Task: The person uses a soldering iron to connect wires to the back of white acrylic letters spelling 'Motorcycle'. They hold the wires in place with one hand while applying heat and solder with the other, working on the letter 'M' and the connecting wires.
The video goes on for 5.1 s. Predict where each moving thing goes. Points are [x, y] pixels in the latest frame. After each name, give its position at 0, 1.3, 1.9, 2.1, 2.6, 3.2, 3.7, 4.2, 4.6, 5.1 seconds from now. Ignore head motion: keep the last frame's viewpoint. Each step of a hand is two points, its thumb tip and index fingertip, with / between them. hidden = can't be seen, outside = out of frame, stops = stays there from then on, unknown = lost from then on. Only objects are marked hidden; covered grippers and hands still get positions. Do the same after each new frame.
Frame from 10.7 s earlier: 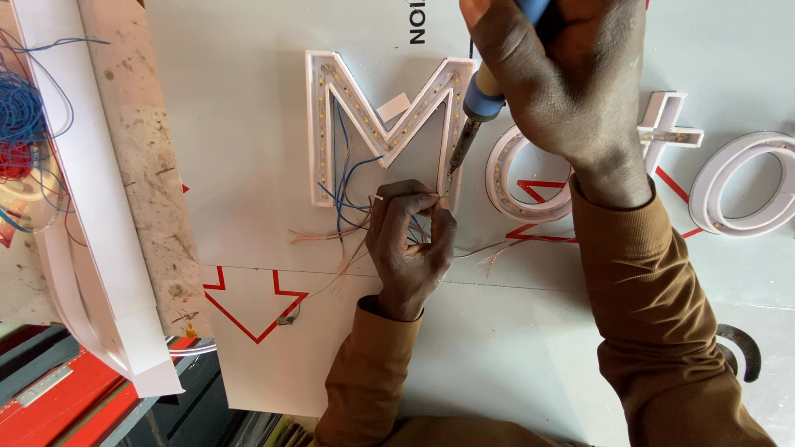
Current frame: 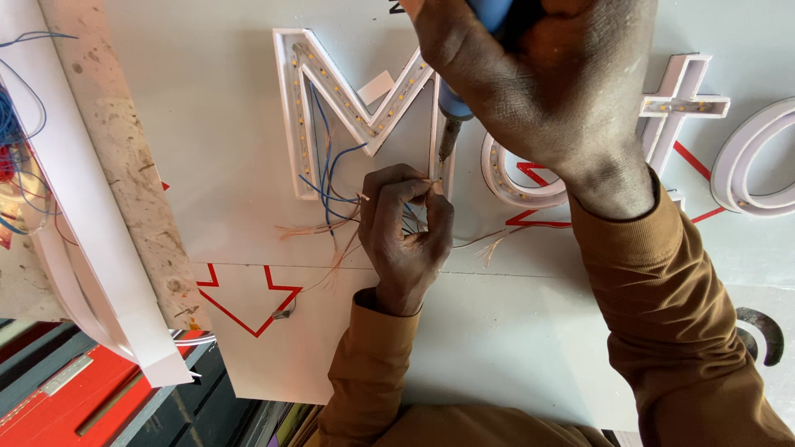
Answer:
solder wire with small coil: [282, 313] [280, 318] [277, 335] [276, 339] [278, 342] [296, 351] hidden hidden hidden hidden
left hand: [424, 188]/[427, 188] [421, 184]/[424, 192] [430, 186]/[426, 195] [429, 187]/[432, 197] [433, 186]/[432, 191] [428, 189]/[427, 188] outside unknown

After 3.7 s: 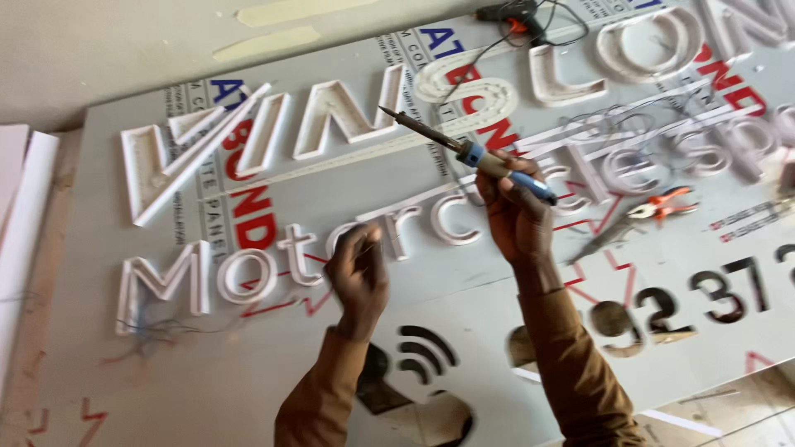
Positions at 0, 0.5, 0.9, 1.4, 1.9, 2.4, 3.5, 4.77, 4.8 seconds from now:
blue-handled soldering iron: [472, 154] [538, 87] [510, 8] [556, 6] outside outside outside [296, 239] [290, 240]
left hand: [377, 232]/[376, 222] [552, 85]/[548, 82] [512, 12]/[525, 14] [547, 8]/[566, 15] outside outside outside [342, 236]/[330, 217] [336, 237]/[326, 218]
right hand: [505, 175]/[512, 160] [564, 111]/[562, 88] [569, 112]/[551, 125] [602, 101]/[583, 105] [606, 70]/[592, 74] outside outside [364, 254]/[367, 260] [367, 264]/[372, 267]

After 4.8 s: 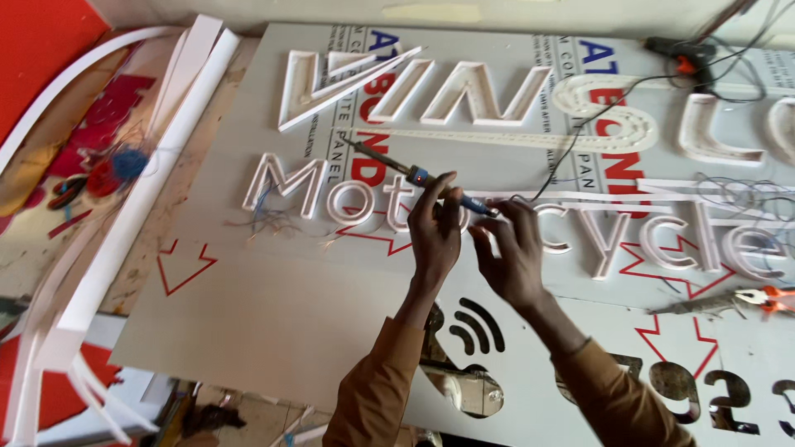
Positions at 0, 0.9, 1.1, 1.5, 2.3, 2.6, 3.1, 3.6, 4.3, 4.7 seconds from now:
blue-handled soldering iron: [421, 178] [432, 185] [394, 187] [386, 170] [324, 149] [318, 151] stops
solder wire with small coil: hidden [366, 256] [282, 221] [333, 263] [342, 284] stops
left hand: [458, 191]/[457, 172] [278, 190]/[296, 195] [239, 177]/[252, 166] [284, 193]/[284, 197] [302, 214]/[296, 214] stops
right hand: [474, 225]/[478, 228] [446, 202]/[448, 184] [412, 198]/[417, 181] [406, 144]/[396, 159] [323, 119]/[330, 138] [313, 122]/[323, 144] stops

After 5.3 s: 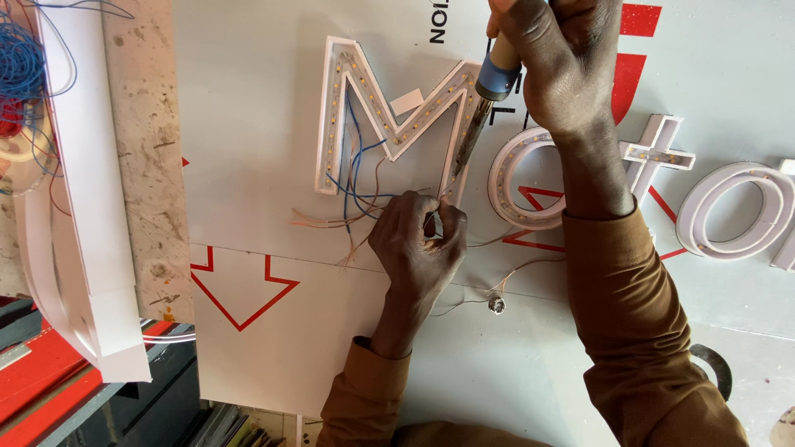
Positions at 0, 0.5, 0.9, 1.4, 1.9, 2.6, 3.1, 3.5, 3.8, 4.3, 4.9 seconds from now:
blue-handled soldering iron: [498, 77] [501, 78] outside outside outside [715, 238] [697, 260] [698, 256] [704, 260] [649, 267] [623, 298]
solder wire with small coil: [496, 303] [496, 303] [498, 300] [503, 297] [504, 302] [537, 334] [570, 339] stops
left hand: [435, 201]/[436, 220] [434, 200]/[436, 221] [433, 197]/[439, 205] [436, 194]/[434, 199] [435, 192]/[429, 210] [421, 275]/[418, 272] [447, 280]/[416, 256] [475, 235]/[480, 238] [489, 213]/[492, 209] [423, 298]/[441, 298] [463, 314]/[465, 321]
right hand: outside/[497, 30] outside/[498, 22] outside outside outside [780, 278]/[750, 241] [752, 298]/[728, 263] [745, 292]/[723, 256] [749, 294]/[730, 257] [706, 292]/[679, 261] [685, 325]/[656, 292]

